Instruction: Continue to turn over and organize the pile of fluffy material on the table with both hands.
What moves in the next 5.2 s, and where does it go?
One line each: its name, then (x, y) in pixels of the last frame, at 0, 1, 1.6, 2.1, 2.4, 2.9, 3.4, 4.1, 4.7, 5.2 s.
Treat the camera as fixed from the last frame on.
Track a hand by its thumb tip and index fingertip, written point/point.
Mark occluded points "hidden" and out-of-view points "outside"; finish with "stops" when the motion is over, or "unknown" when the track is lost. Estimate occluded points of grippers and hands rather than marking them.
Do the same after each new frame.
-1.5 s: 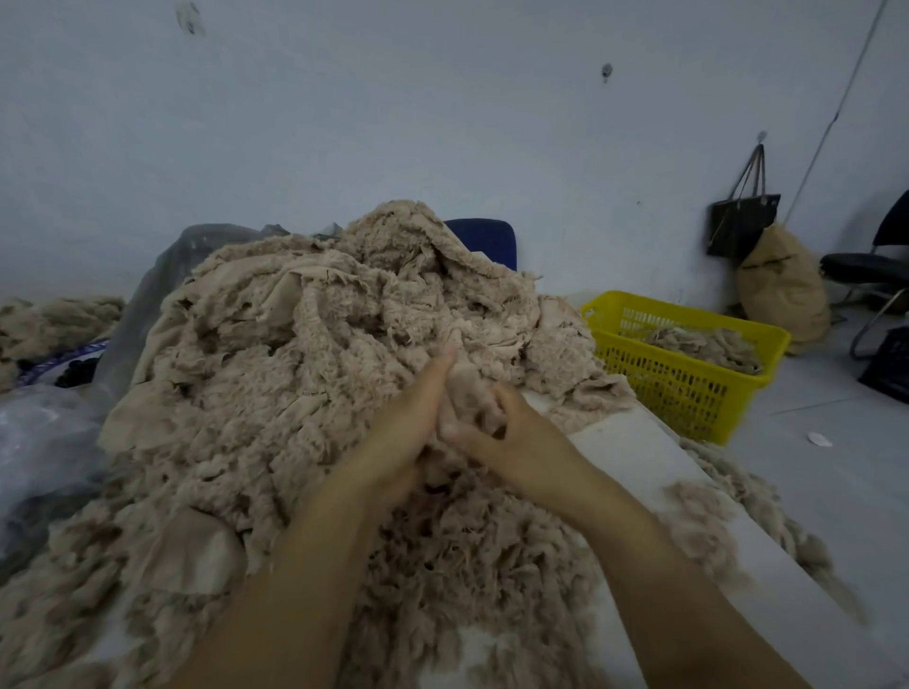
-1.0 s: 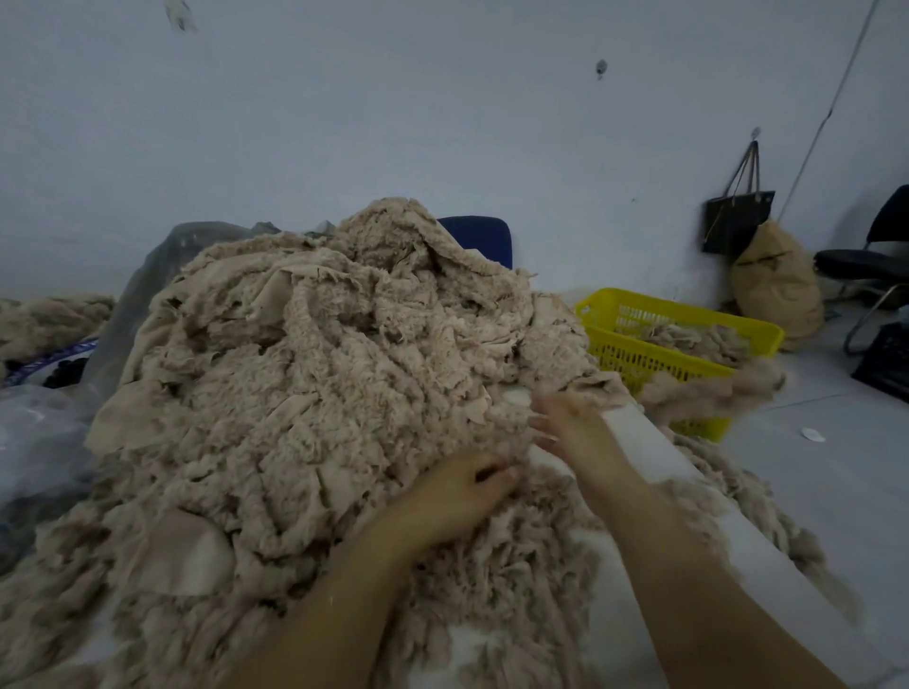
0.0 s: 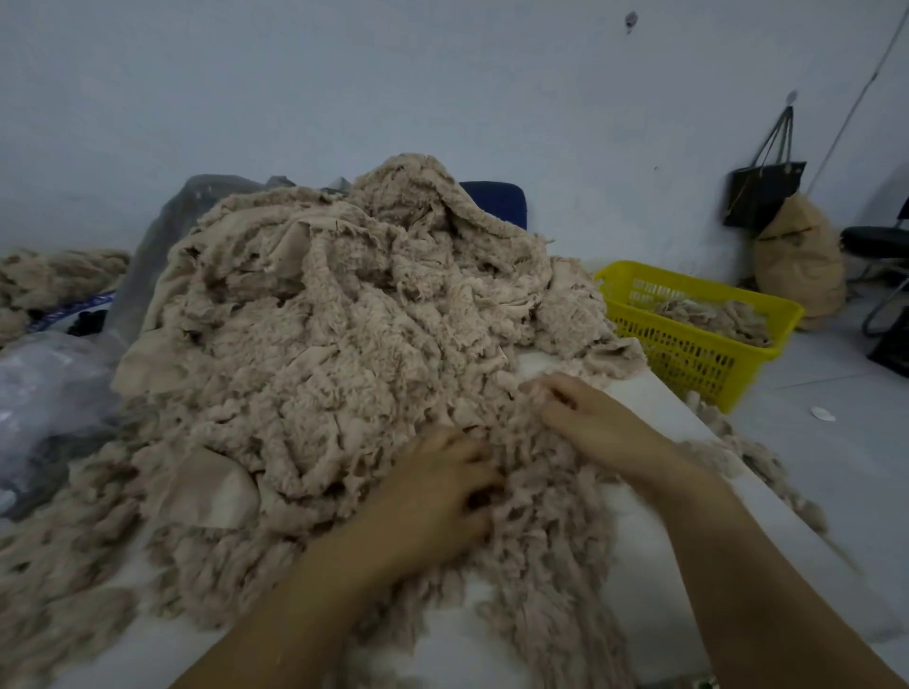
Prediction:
bunch of shredded beige fluff: (533, 533) (450, 620) stops
beige plush fabric piece: hidden hidden (478, 425) (460, 419) (459, 398) (481, 428) (360, 400) (460, 402) (423, 413) (454, 424)
left hand: (507, 501)/(510, 471) (419, 398)/(439, 414) (452, 413)/(455, 449) (439, 397)/(446, 415) (398, 381)/(424, 374) (499, 449)/(491, 498) (268, 356)/(270, 389) (442, 385)/(414, 453) (406, 377)/(428, 376) (473, 414)/(462, 427)
right hand: (529, 388)/(514, 391) (452, 435)/(468, 476) (508, 415)/(513, 418) (454, 420)/(460, 415) (485, 421)/(480, 425) (470, 393)/(453, 428) (632, 379)/(616, 387) (513, 375)/(502, 389) (429, 441)/(441, 458) (470, 414)/(443, 403)

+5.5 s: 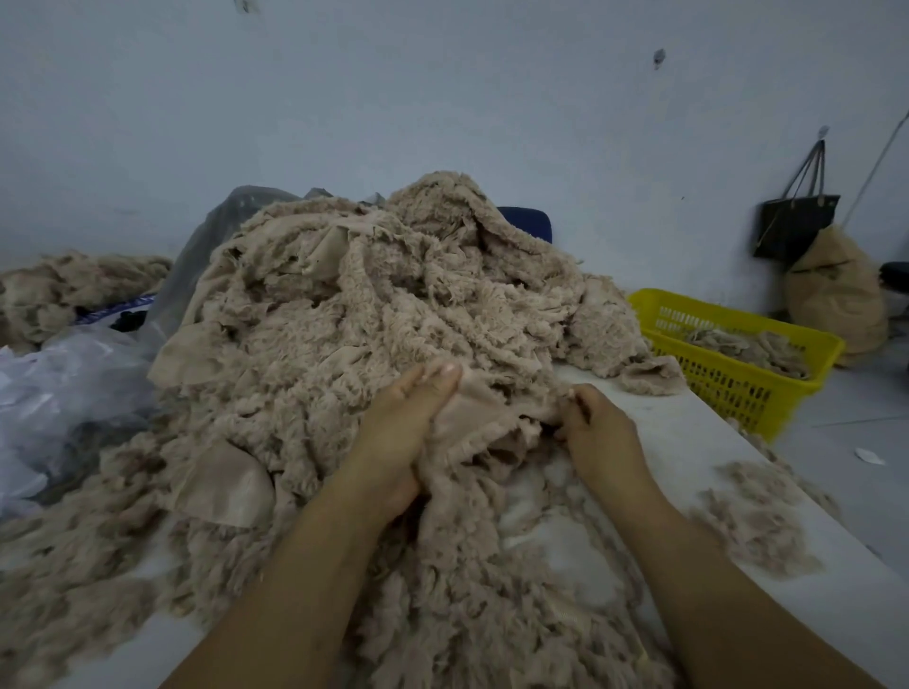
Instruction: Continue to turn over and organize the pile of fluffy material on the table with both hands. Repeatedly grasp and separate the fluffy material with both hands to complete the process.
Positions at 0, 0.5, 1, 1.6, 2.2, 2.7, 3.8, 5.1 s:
beige plush fabric piece: (466, 433) (435, 418) (370, 409) (433, 397) (530, 432) (471, 423) (481, 411) hidden
left hand: (462, 374)/(472, 365) (417, 348)/(454, 354) (322, 339)/(386, 340) (373, 345)/(409, 320) (467, 362)/(493, 374) (451, 362)/(438, 360) (455, 345)/(501, 356) (452, 373)/(489, 386)
right hand: (565, 395)/(554, 408) (488, 397)/(482, 351) (573, 372)/(560, 407) (471, 433)/(476, 450) (543, 372)/(518, 375) (495, 420)/(475, 426) (452, 445)/(457, 393) (488, 422)/(517, 467)

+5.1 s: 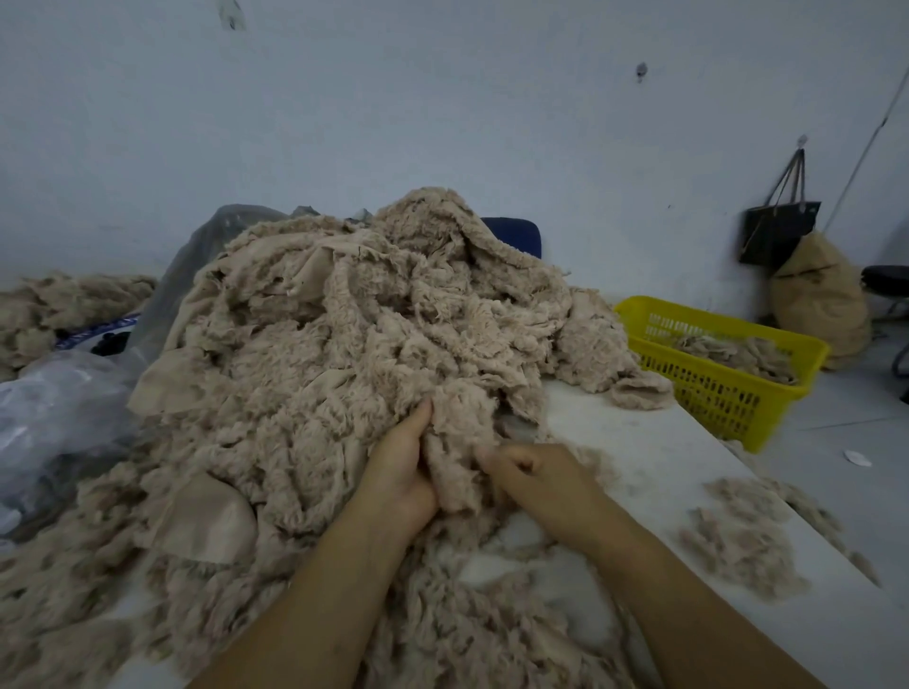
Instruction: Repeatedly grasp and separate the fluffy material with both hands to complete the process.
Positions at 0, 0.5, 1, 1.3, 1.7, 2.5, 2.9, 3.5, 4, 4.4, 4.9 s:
beige plush fabric piece: (457, 443) (470, 468) (480, 491) (454, 447) (406, 459) (464, 454) (448, 453) (460, 469) (444, 473) (464, 477) (416, 438)
left hand: (439, 395)/(476, 407) (491, 410)/(504, 417) (508, 437)/(521, 447) (445, 384)/(478, 391) (447, 380)/(431, 425) (465, 398)/(484, 414) (456, 388)/(468, 391) (480, 438)/(497, 422) (471, 404)/(482, 413) (506, 424)/(526, 436) (402, 361)/(464, 391)
right hand: (474, 445)/(505, 490) (565, 395)/(555, 384) (518, 440)/(515, 449) (500, 430)/(510, 452) (543, 428)/(534, 419) (526, 407)/(511, 402) (513, 424)/(510, 429) (491, 442)/(472, 409) (477, 441)/(472, 435) (502, 450)/(483, 443) (565, 434)/(556, 426)

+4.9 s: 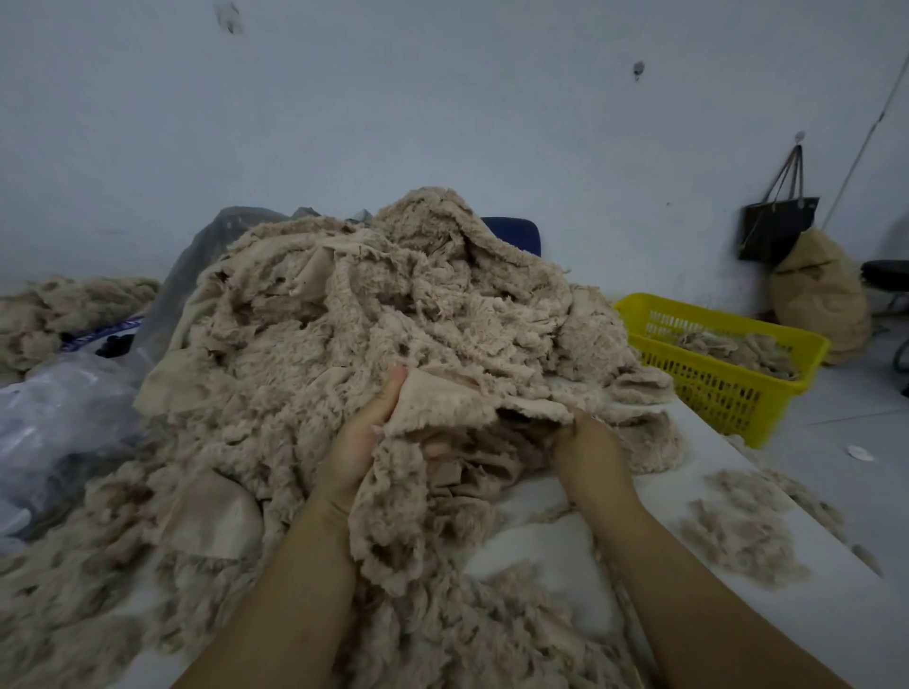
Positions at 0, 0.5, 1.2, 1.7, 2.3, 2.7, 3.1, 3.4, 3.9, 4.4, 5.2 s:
beige plush fabric piece: (419, 433) (437, 433) (436, 401) (489, 445) (472, 429) (451, 410) (436, 395) (451, 401) (529, 404) hidden hidden
beige plush fabric piece: hidden hidden hidden hidden hidden hidden hidden hidden hidden (503, 426) (449, 428)
left hand: (406, 356)/(466, 385) (428, 368)/(451, 377) (415, 360)/(435, 369) (490, 402)/(498, 393) (449, 369)/(458, 377) (407, 358)/(400, 361) (390, 371)/(409, 372) (410, 376)/(437, 380) (463, 374)/(498, 385) (492, 414)/(505, 427) (401, 389)/(445, 395)
right hand: (567, 429)/(557, 421) (526, 423)/(528, 367) (456, 461)/(474, 487) (515, 395)/(505, 411) (522, 396)/(481, 430) (498, 410)/(508, 458) (538, 385)/(580, 431) (543, 381)/(515, 465) (527, 383)/(508, 392) (518, 425)/(523, 444) (469, 441)/(502, 485)

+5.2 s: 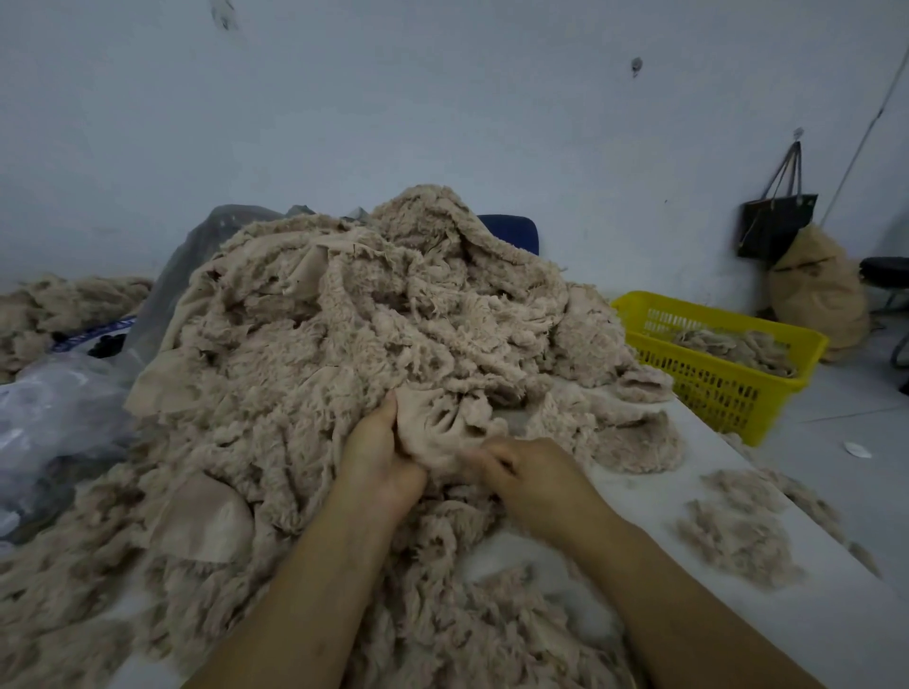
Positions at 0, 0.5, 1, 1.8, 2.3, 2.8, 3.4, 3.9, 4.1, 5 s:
beige plush fabric piece: (443, 429) (464, 466) (416, 421) (476, 464) (457, 438) (461, 425) (495, 422) (677, 309) (693, 395) hidden
left hand: (395, 390)/(440, 396) (474, 397)/(505, 406) (399, 360)/(425, 371) (475, 389)/(498, 409) (450, 376)/(472, 381) (435, 365)/(474, 373) (486, 403)/(490, 388) (432, 383)/(462, 387) (450, 402)/(476, 412) (432, 392)/(455, 390)
right hand: (463, 443)/(496, 486) (480, 459)/(476, 440) (543, 421)/(546, 399) (525, 411)/(518, 383) (531, 407)/(519, 399) (457, 437)/(450, 439) (511, 388)/(488, 402) (650, 344)/(615, 340) (544, 400)/(547, 397) (499, 410)/(533, 456)

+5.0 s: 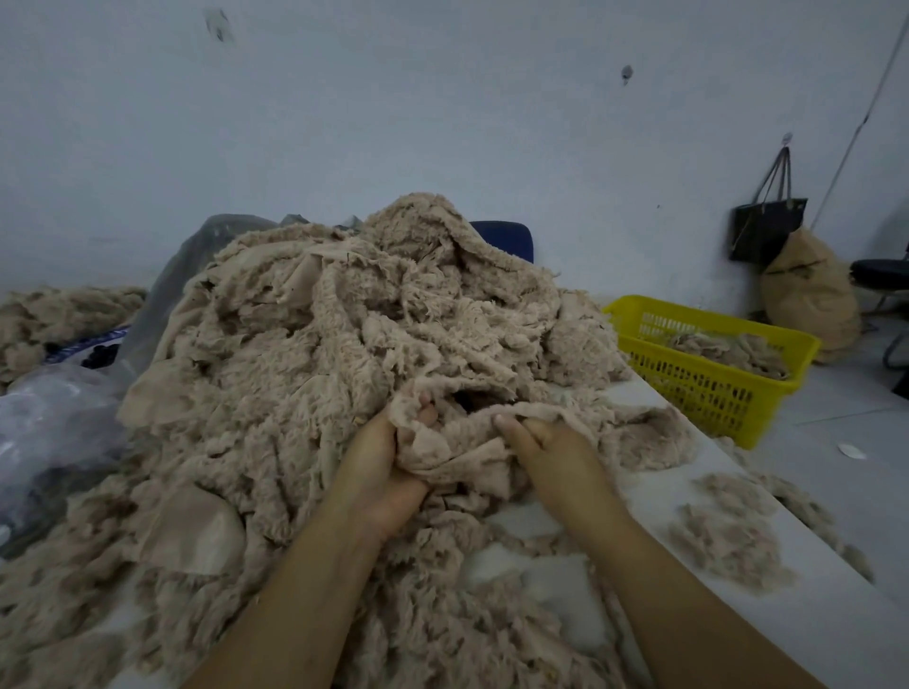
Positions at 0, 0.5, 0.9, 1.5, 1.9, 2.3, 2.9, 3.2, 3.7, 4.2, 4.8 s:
beige plush fabric piece: (457, 440) (442, 474) (449, 476) (492, 468) (448, 455) (470, 463) (457, 511) (404, 443) (458, 445) (419, 445) (464, 442)
left hand: (425, 399)/(447, 398) (427, 388)/(460, 393) (474, 417)/(485, 441) (515, 466)/(524, 465) (445, 392)/(449, 434) (461, 420)/(464, 439) (496, 421)/(495, 466) (380, 368)/(409, 380) (417, 383)/(449, 372) (375, 394)/(376, 381) (460, 399)/(457, 426)
right hand: (492, 417)/(526, 462) (436, 479)/(441, 473) (507, 414)/(519, 406) (536, 430)/(518, 445) (538, 431)/(517, 397) (504, 434)/(486, 426) (472, 453)/(440, 422) (512, 405)/(515, 443) (473, 428)/(486, 462) (440, 484)/(446, 454) (524, 431)/(499, 406)

